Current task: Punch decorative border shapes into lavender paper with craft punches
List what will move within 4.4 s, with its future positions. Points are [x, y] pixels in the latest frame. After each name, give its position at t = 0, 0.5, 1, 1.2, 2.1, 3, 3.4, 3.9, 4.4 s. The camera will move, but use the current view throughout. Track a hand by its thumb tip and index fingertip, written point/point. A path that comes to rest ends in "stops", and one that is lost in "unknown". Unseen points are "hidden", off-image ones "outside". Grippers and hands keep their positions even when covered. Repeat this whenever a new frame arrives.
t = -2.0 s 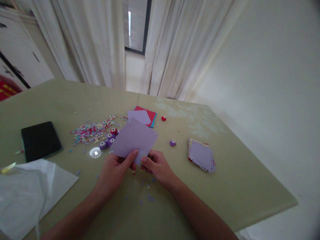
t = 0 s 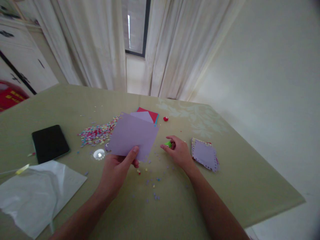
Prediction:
lavender paper square: [133, 137] [127, 135] [119, 133] [129, 135] [136, 140] [144, 141] stops
green craft punch: hidden [131, 153] hidden hidden [150, 155] [148, 158] [148, 156] [147, 157] [166, 149]
right hand: [162, 145]/[165, 141] [169, 141]/[166, 137] [129, 162]/[128, 154] [139, 158]/[138, 153] [152, 157]/[150, 152] [147, 159]/[146, 162] [147, 155]/[147, 163] [147, 155]/[147, 163] [168, 142]/[164, 147]

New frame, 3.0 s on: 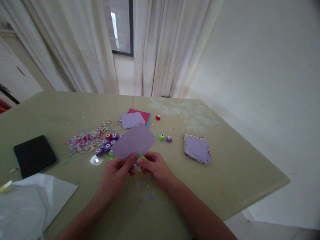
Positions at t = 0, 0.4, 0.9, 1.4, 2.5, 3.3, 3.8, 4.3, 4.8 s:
green craft punch: [141, 159] [141, 156] [139, 157] [158, 147] [154, 147] [146, 155] [144, 158] stops
left hand: [136, 155]/[134, 169] [137, 154]/[134, 167] [138, 154]/[135, 164] [137, 154]/[133, 166] [141, 157]/[138, 157] [133, 153]/[131, 157] [137, 156]/[134, 163] stops
right hand: [137, 160]/[138, 163] [137, 156]/[140, 164] [136, 156]/[139, 164] [158, 140]/[155, 146] [146, 148]/[145, 149] [145, 152]/[143, 159] [141, 155]/[143, 163] [140, 157]/[143, 165] [144, 153]/[145, 163]

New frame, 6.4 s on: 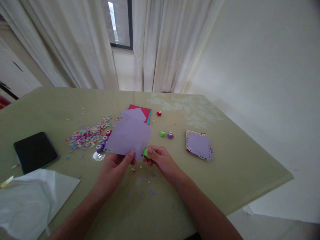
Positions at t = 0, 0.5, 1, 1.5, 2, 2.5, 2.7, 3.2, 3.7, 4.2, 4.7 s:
lavender paper square: [130, 137] [130, 139] [133, 140] [133, 139] [130, 138] [137, 147] [137, 147] [141, 145] [130, 135] [137, 137] [132, 135]
green craft punch: [147, 153] [146, 154] [144, 156] [145, 155] [147, 151] [164, 139] [163, 141] [162, 142] [154, 147] [145, 157] [144, 154]
left hand: [137, 152]/[134, 163] [136, 152]/[134, 162] [138, 153]/[137, 162] [138, 153]/[137, 160] [137, 151]/[135, 157] [134, 156]/[130, 164] [131, 156]/[127, 161] [131, 150]/[132, 144] [134, 148]/[127, 149] [138, 151]/[134, 151] [135, 149]/[129, 153]
right hand: [146, 149]/[145, 160] [145, 150]/[145, 161] [143, 151]/[143, 162] [142, 153]/[143, 162] [147, 147]/[145, 157] [166, 135]/[160, 138] [167, 136]/[158, 139] [162, 137]/[155, 141] [156, 142]/[147, 146] [144, 150]/[140, 160] [143, 150]/[140, 158]

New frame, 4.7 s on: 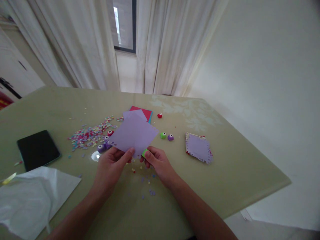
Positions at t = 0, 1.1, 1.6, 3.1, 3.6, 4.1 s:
lavender paper square: [134, 135] [137, 137] [137, 136] [149, 146] stops
left hand: [136, 149]/[130, 153] [140, 152]/[132, 158] [140, 151]/[134, 156] [146, 158]/[141, 164] unknown
right hand: [144, 151]/[141, 159] [143, 153]/[141, 164] [142, 152]/[141, 163] [161, 144]/[161, 141] [140, 146]/[139, 143] [148, 151]/[146, 148]

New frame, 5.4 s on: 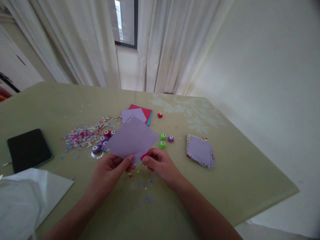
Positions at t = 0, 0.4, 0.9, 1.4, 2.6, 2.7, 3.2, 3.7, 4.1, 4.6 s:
lavender paper square: [131, 139] [134, 143] [136, 143] [136, 143] [136, 143] [135, 143] [137, 145] [139, 143] [130, 141] [126, 135]
red craft punch: [145, 157] [144, 159] [143, 160] [142, 161] [140, 162] [141, 162] [167, 142] [160, 147] [149, 153] [144, 160]
left hand: [136, 157]/[132, 162] [137, 160]/[135, 167] [138, 159]/[136, 168] [138, 159]/[135, 170] [138, 159]/[137, 167] [137, 159]/[136, 167] [137, 161]/[131, 171] [137, 160]/[137, 161] [138, 161]/[135, 165] [130, 152]/[127, 162]
right hand: [141, 157]/[145, 163] [139, 159]/[144, 163] [140, 157]/[143, 164] [140, 157]/[143, 165] [137, 160]/[141, 165] [139, 158]/[141, 164] [170, 138]/[162, 141] [160, 144]/[155, 144] [145, 152]/[143, 149] [139, 160]/[137, 156]

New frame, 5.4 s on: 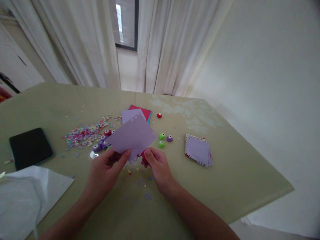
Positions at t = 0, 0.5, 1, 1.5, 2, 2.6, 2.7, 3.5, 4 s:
red craft punch: [145, 156] [143, 154] [144, 155] [143, 156] [142, 157] [142, 156] [142, 156] [142, 157] [152, 149]
right hand: [145, 149]/[141, 159] [142, 149]/[139, 157] [145, 148]/[141, 158] [143, 149]/[141, 160] [142, 150]/[140, 161] [140, 151]/[140, 161] [140, 151]/[140, 161] [140, 151]/[141, 159] [155, 141]/[150, 149]

